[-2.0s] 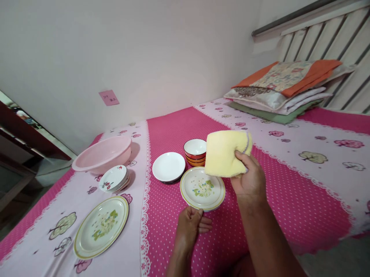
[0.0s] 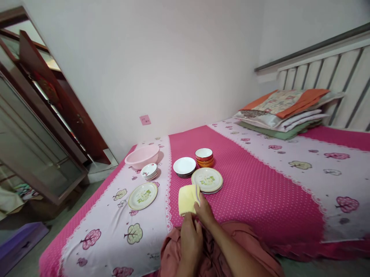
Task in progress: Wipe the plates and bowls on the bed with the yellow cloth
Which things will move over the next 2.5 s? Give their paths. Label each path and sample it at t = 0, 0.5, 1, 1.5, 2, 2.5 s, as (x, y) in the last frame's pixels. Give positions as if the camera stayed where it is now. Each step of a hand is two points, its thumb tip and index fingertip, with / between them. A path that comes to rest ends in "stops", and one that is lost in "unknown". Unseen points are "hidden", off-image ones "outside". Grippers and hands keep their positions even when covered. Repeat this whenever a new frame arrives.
yellow cloth: (188, 199) (186, 203) (184, 208) (186, 207) (186, 206) (191, 204)
yellow-rimmed floral plate: (143, 195) (143, 195) (143, 195) (143, 196) (151, 195) (173, 167)
right hand: (191, 198)/(193, 193) (191, 203)/(187, 197) (189, 195)/(189, 196) (185, 203)/(187, 200) (187, 200)/(187, 198) (183, 205)/(185, 198)

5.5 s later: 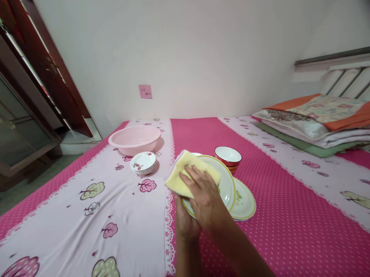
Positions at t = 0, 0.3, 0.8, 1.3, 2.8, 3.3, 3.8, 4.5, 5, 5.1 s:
yellow cloth: (190, 175) (214, 166) (188, 206) (184, 179) (207, 166) (187, 207) (193, 172) (192, 194) (180, 180) (188, 172)
yellow-rimmed floral plate: (210, 185) (201, 187) (184, 183) (202, 184) (200, 186) (185, 183) (211, 188) (179, 185) (195, 184) (199, 184)
left hand: (177, 187)/(185, 174) (172, 185)/(188, 172) (158, 194)/(182, 186) (174, 187)/(187, 173) (173, 186)/(187, 173) (165, 194)/(180, 187) (185, 184)/(194, 170) (157, 193)/(170, 180) unknown
right hand: (193, 194)/(179, 174) (215, 184)/(202, 166) (201, 220)/(183, 210) (188, 192)/(176, 176) (208, 186)/(194, 168) (200, 222)/(179, 211) (194, 190)/(181, 171) (202, 209)/(186, 199) (188, 200)/(171, 179) (195, 194)/(178, 173)

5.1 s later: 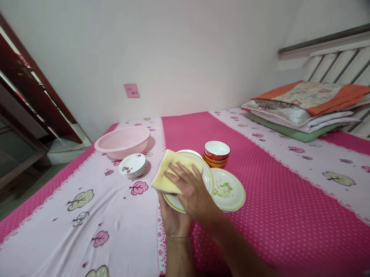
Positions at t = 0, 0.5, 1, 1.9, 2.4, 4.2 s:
yellow cloth: (175, 172) (171, 194) (176, 181) (210, 166) (176, 185) (176, 184)
yellow-rimmed floral plate: (187, 182) (171, 181) (168, 179) (175, 182) hidden hidden
left hand: (159, 188)/(168, 174) (147, 197)/(158, 181) (159, 184)/(162, 172) (166, 192)/(158, 180) unknown
right hand: (183, 193)/(165, 174) (182, 208)/(162, 198) (181, 195)/(171, 178) (208, 166)/(208, 161) (185, 201)/(166, 188) (181, 204)/(167, 181)

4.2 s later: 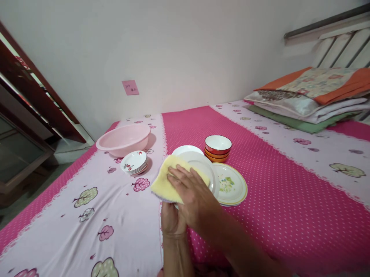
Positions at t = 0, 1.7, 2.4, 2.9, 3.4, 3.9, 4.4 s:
yellow cloth: (175, 179) (182, 174) (201, 167) (175, 209) (182, 169) (195, 169) (172, 183)
yellow-rimmed floral plate: hidden hidden (181, 182) (174, 180) (177, 181) (180, 181) (187, 178)
right hand: (181, 199)/(166, 177) (183, 191)/(169, 171) (211, 181)/(199, 163) (181, 223)/(165, 211) (185, 186)/(172, 166) (202, 185)/(189, 167) (171, 199)/(159, 183)

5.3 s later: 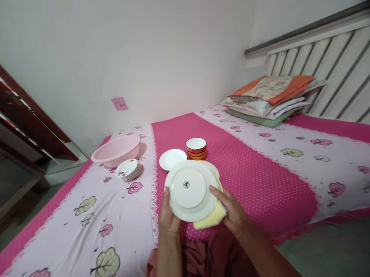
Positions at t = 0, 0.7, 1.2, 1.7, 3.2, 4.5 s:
yellow cloth: (214, 214) (201, 231) (215, 247) (209, 242) (204, 242) (198, 235)
yellow-rimmed floral plate: (190, 190) (183, 216) (176, 196) (198, 173) (200, 173) (200, 176)
left hand: (170, 186)/(175, 178) (177, 231)/(181, 214) (173, 198)/(173, 194) (192, 169)/(194, 170) (207, 193)/(205, 184) (165, 164)/(166, 166)
right hand: (209, 185)/(201, 181) (197, 254)/(190, 253) (222, 239)/(205, 224) (220, 247)/(201, 240) (210, 244)/(194, 238) (208, 241)/(193, 238)

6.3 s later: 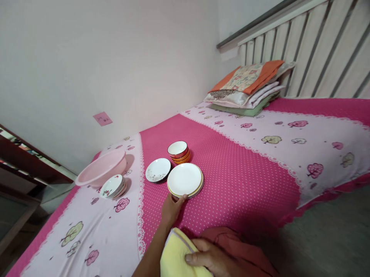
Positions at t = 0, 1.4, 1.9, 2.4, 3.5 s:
yellow cloth: (182, 256) hidden outside (153, 239) (154, 236)
left hand: (186, 193)/(180, 199) outside/(168, 260) outside/(170, 259) (134, 258)/(138, 254) unknown

